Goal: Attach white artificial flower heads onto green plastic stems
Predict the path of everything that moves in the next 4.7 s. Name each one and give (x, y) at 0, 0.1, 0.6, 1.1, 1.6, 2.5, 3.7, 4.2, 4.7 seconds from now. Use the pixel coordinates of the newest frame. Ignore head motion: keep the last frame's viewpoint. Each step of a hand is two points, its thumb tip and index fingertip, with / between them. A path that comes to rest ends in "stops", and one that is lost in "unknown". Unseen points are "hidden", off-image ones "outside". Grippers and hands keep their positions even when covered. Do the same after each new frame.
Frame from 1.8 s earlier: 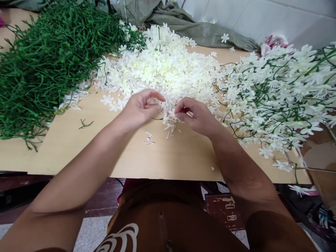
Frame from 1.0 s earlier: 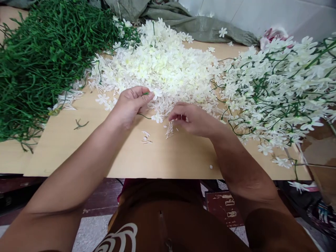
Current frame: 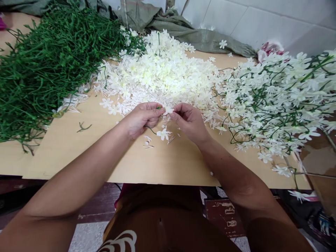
green plastic stem with white flower: (151, 124) (151, 125) (150, 124) (151, 125) (151, 124) (152, 123) (156, 125) (141, 120) (147, 125)
white artificial flower head: (168, 109) (169, 110) (168, 109) (169, 110) (171, 110) (168, 112) (168, 114) (155, 99) (163, 113)
left hand: (169, 112)/(161, 113) (169, 113)/(161, 114) (166, 113)/(157, 115) (166, 112)/(161, 117) (169, 113)/(163, 109) (165, 112)/(164, 111) (168, 117)/(165, 114) (154, 103)/(148, 106) (160, 113)/(154, 115)
right hand: (167, 113)/(172, 116) (167, 114)/(173, 116) (169, 113)/(173, 116) (168, 113)/(174, 116) (169, 111)/(174, 115) (168, 111)/(171, 117) (168, 110)/(173, 120) (154, 128)/(158, 128) (169, 114)/(171, 114)

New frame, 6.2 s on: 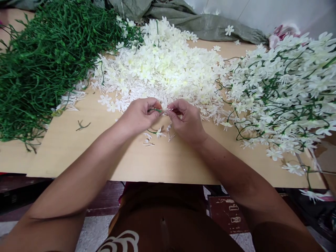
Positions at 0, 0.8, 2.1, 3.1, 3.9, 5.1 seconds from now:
green plastic stem with white flower: (150, 124) (151, 125) (151, 126) (157, 125) (155, 127) (161, 123)
left hand: (159, 115)/(160, 115) (162, 113)/(164, 114) (166, 114)/(164, 113) (166, 109)/(159, 118) (167, 111)/(159, 121) (169, 109)/(163, 119)
right hand: (167, 111)/(169, 112) (168, 109)/(171, 110) (165, 111)/(177, 118) (168, 111)/(179, 120) (161, 114)/(173, 121) (165, 112)/(174, 118)

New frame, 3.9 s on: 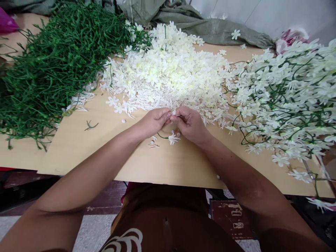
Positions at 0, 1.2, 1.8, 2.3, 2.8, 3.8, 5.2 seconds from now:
green plastic stem with white flower: (161, 129) (166, 125) (166, 125) (168, 119) (164, 124) (167, 129) hidden
left hand: (173, 113)/(164, 123) (175, 112)/(169, 121) (182, 112)/(165, 124) (181, 104)/(166, 118) (178, 103)/(165, 117) (183, 115)/(169, 124) (173, 111)/(176, 119)
right hand: (167, 117)/(178, 124) (171, 115)/(179, 120) (169, 116)/(176, 122) (170, 112)/(177, 117) (169, 116)/(175, 112) (168, 119)/(180, 124) unknown

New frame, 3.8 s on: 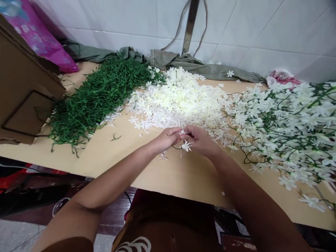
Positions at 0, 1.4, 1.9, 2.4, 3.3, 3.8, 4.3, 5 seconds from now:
forked green plastic stem: hidden hidden hidden (151, 87) (155, 117) (160, 121) (161, 121) (170, 125)
left hand: (191, 132)/(179, 139) (183, 129)/(185, 136) (177, 130)/(180, 134) (168, 116)/(171, 118) (160, 101)/(161, 110) (162, 120)/(164, 117) (163, 120)/(164, 117) (176, 121)/(169, 121)

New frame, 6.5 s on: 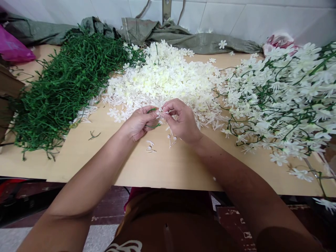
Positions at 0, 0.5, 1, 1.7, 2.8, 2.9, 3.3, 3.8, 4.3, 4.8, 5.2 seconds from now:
forked green plastic stem: (154, 118) (153, 120) (151, 125) (153, 128) (155, 130) (155, 130) (155, 130) (156, 131) (158, 120) (152, 121) (147, 126)
white artificial flower head: (161, 113) (165, 113) (165, 112) (164, 115) (164, 117) (165, 116) (165, 117) (164, 118) (165, 112) (162, 120) (162, 135)
left hand: (165, 114)/(157, 113) (167, 112)/(157, 113) (159, 108)/(157, 118) (164, 106)/(153, 121) (161, 113)/(155, 124) (161, 114)/(155, 124) (162, 116)/(156, 124) (164, 117)/(157, 126) (161, 101)/(158, 118) (162, 113)/(159, 121) (157, 108)/(155, 113)
right hand: (160, 113)/(165, 114) (155, 118)/(162, 115) (162, 110)/(171, 117) (163, 113)/(169, 119) (162, 119)/(167, 123) (162, 120)/(167, 123) (159, 121)/(167, 126) (157, 122)/(166, 126) (162, 112)/(168, 117) (167, 116)/(159, 116) (169, 122)/(166, 126)

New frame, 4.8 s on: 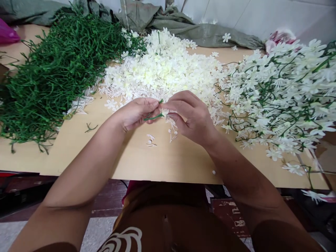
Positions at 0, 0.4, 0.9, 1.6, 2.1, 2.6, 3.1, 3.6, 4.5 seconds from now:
forked green plastic stem: (153, 114) (148, 119) (149, 124) (157, 118) (154, 120) (153, 115) (154, 116) (155, 116) (156, 119)
white artificial flower head: (165, 113) (164, 128) (161, 135) (168, 125) (164, 128) (159, 123) (159, 126) (160, 125) (163, 129)
left hand: (164, 106)/(160, 113) (158, 101)/(156, 106) (164, 110)/(165, 113) (169, 105)/(168, 105) (170, 108)/(166, 106) (168, 105)/(162, 104) (167, 107)/(163, 107) (170, 106)/(162, 105) (174, 105)/(164, 106)
right hand: (171, 108)/(161, 109) (170, 116)/(167, 120) (180, 108)/(177, 111) (183, 103)/(185, 105) (177, 106)/(175, 112) (176, 108)/(176, 113) (174, 105)/(172, 111) (172, 105)/(172, 112) (161, 112)/(168, 105)

